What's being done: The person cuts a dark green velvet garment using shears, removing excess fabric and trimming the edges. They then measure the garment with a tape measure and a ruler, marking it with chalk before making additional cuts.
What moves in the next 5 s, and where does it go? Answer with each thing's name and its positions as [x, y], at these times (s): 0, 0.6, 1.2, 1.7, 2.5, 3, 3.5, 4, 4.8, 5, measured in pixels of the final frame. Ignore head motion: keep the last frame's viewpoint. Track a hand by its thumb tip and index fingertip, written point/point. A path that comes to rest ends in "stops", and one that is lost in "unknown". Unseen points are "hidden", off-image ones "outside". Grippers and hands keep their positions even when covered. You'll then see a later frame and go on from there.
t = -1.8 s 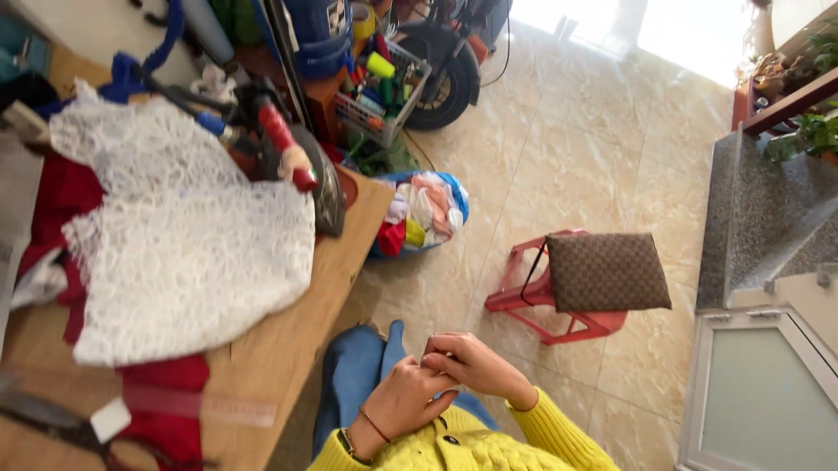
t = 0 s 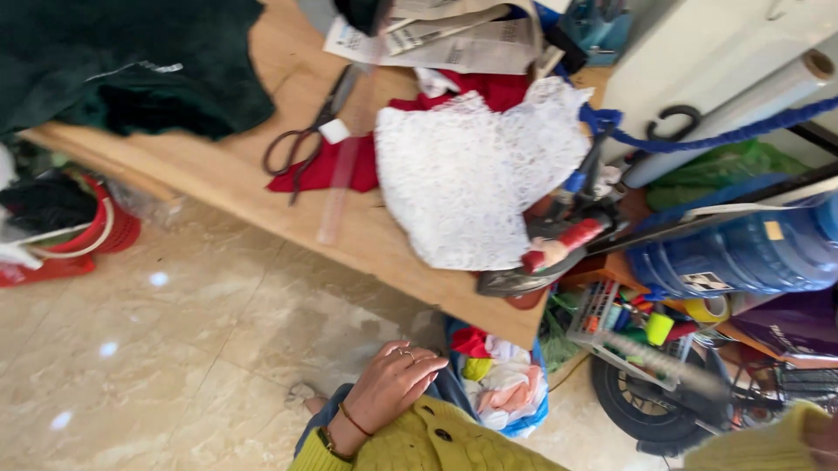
dark green velvet garment with white lettering: [124, 55] [124, 55] [124, 55] [124, 55] [124, 55] [124, 55] [124, 55] [124, 55] [144, 34] [151, 38]
white tape measure: [681, 369] [174, 388] [56, 68] [108, 15] outside [314, 44] [316, 44] [315, 43] [322, 54] [322, 54]
left hand: [431, 369]/[444, 363] [144, 419]/[165, 388] outside [37, 41]/[44, 48] outside [240, 20]/[248, 23] [246, 12]/[246, 12] [242, 10]/[249, 4] outside outside
right hand: [780, 352]/[775, 357] outside unknown

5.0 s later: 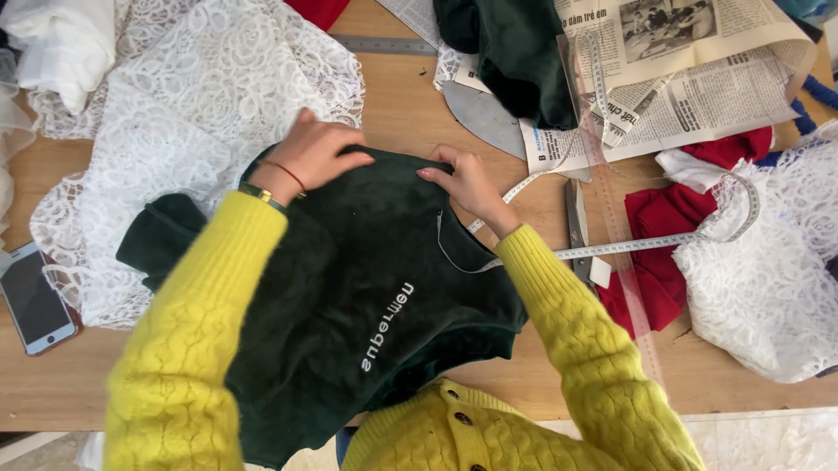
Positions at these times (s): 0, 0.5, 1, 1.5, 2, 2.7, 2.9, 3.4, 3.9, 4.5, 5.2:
dark green velvet garment with white lettering: [347, 268] [343, 250] [362, 260] [370, 246] [370, 248] [377, 248] [375, 250] [372, 254] [328, 232] [339, 230] [339, 230]
large tailor's shears: [580, 255] [580, 255] [580, 255] [580, 255] [580, 255] [580, 255] [580, 255] [580, 255] [580, 255] [580, 255] [592, 298]
left hand: [367, 160]/[359, 157] [325, 122]/[318, 117] [407, 151]/[407, 130] [442, 189]/[444, 155] [417, 175]/[408, 160] [411, 153]/[412, 148] [406, 154]/[409, 146] [394, 172]/[379, 156] [429, 180]/[429, 159] [436, 189]/[425, 149] [446, 218]/[434, 203]
right hand: [417, 172]/[421, 167] [429, 170]/[436, 167] [466, 173]/[471, 161] [577, 271]/[584, 264] [586, 265]/[597, 253] [425, 199]/[424, 180] [434, 191]/[424, 179] [439, 173]/[439, 173] [463, 174]/[464, 168] [588, 285]/[596, 280] [594, 361]/[617, 351]

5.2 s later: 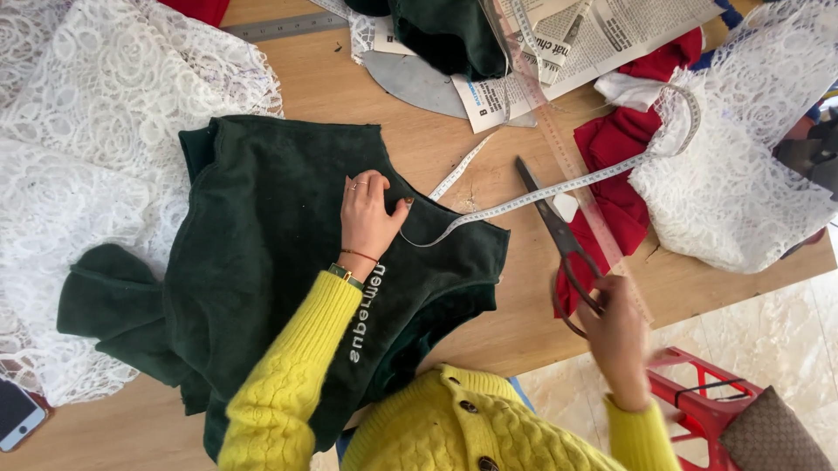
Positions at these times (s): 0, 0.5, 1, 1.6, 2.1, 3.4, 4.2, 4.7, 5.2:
dark green velvet garment with white lettering: [295, 249] [295, 249] [287, 239] [292, 237] [299, 239] [305, 242] [304, 270] stops
large tailor's shears: [566, 243] [492, 288] [421, 241] [406, 229] [410, 233] [409, 227] [537, 301] [560, 255] [553, 251]
left hand: [403, 200]/[386, 189] [392, 185]/[387, 182] [391, 181]/[386, 182] [392, 183]/[388, 184] [392, 183]/[388, 185] [392, 182]/[389, 185] [408, 185]/[372, 142] [485, 319]/[474, 263] [467, 264]/[465, 241]
right hand: [578, 307]/[597, 291] [516, 342]/[486, 299] [427, 244]/[417, 249] [398, 237]/[398, 241] [404, 238]/[400, 253] [402, 233]/[400, 254] [521, 335]/[548, 314] [552, 293]/[576, 267] [570, 225]/[582, 210]

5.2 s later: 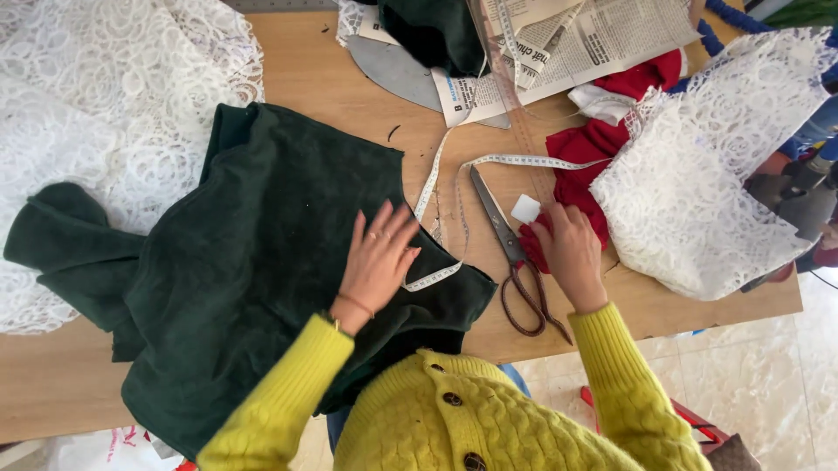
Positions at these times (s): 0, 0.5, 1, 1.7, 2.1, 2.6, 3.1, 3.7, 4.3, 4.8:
long clear plastic ruler: [530, 157] [530, 157] [530, 157] [537, 164] [585, 249] [682, 253] [368, 185] [218, 112] [252, 113] [249, 112]
white square tailor's chalk: [525, 208] [525, 208] [521, 219] [540, 215] [589, 257] [788, 404] [453, 228] [410, 183] [408, 153] [395, 155]
left hand: [419, 255]/[421, 231] [443, 274]/[420, 221] [466, 330]/[459, 287] [401, 204]/[391, 165] [402, 201]/[390, 161] [318, 174]/[303, 148] [323, 162]/[332, 144] [214, 102]/[202, 99] [225, 89]/[212, 97] [224, 91]/[213, 96]
right hand: [528, 230]/[541, 217] [525, 216]/[534, 196] [514, 228]/[539, 217] [537, 215]/[556, 215] [585, 257]/[598, 266] [790, 395]/[791, 415] [455, 229]/[459, 231] [406, 180]/[408, 187] [410, 155]/[410, 151] [399, 159]/[411, 163]

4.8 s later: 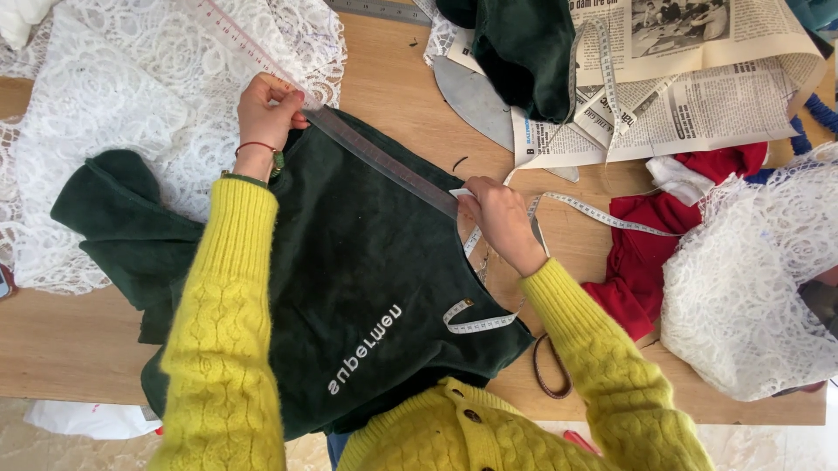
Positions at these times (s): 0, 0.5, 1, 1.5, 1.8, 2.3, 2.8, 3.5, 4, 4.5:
white tape measure: [563, 198] [563, 198] [563, 198] [563, 198] [563, 198] [563, 198] [522, 234] [486, 281] [486, 217] [483, 217]
long clear plastic ruler: [321, 115] [323, 114] [317, 111] [315, 151] [526, 235] [560, 196] stops
white square tailor's chalk: [461, 192] [423, 168] [372, 79] [493, 316] [565, 296] [592, 266] [573, 263] stops
left hand: [304, 92]/[292, 95] [307, 91]/[299, 93] [306, 93]/[300, 94] [268, 115]/[261, 113] [400, 220]/[398, 200] [392, 212]/[385, 169] [427, 248]/[411, 240] [430, 194]/[414, 178] [429, 191]/[424, 180] [430, 190]/[423, 175]
right hand: [464, 197]/[476, 204] [421, 172]/[430, 177] [367, 88]/[374, 93] [488, 317]/[496, 310] [569, 300]/[571, 305] [590, 274]/[627, 263] [436, 292]/[442, 295] [497, 326]/[511, 300] [437, 225]/[443, 228] [440, 221]/[444, 224]

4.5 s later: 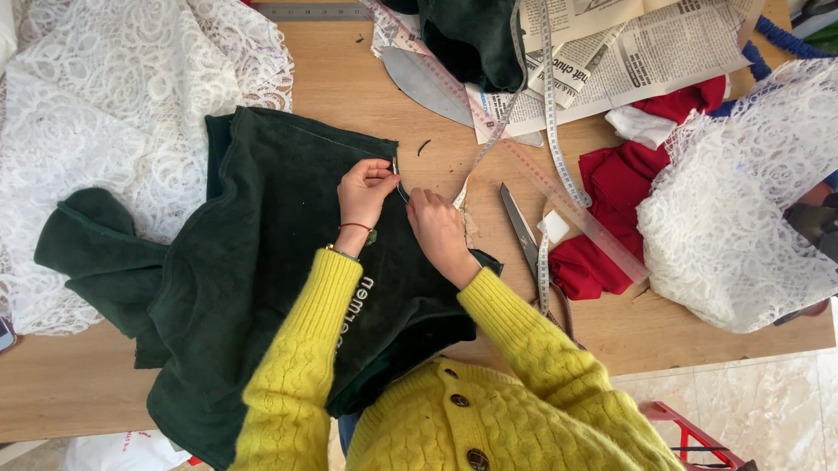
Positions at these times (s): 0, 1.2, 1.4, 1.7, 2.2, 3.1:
white tape measure: [461, 199] [450, 215] [451, 215] [452, 210] [451, 215] [468, 260]
left hand: [397, 179]/[388, 166] [400, 180]/[384, 167] [401, 180]/[384, 167] [420, 214]/[419, 196] [442, 235]/[433, 239] [440, 242]/[427, 239]
right hand: [412, 208]/[416, 210] [439, 245]/[441, 245] [443, 245]/[445, 246] [443, 243]/[446, 245] [445, 256]/[451, 251] [509, 282]/[510, 292]

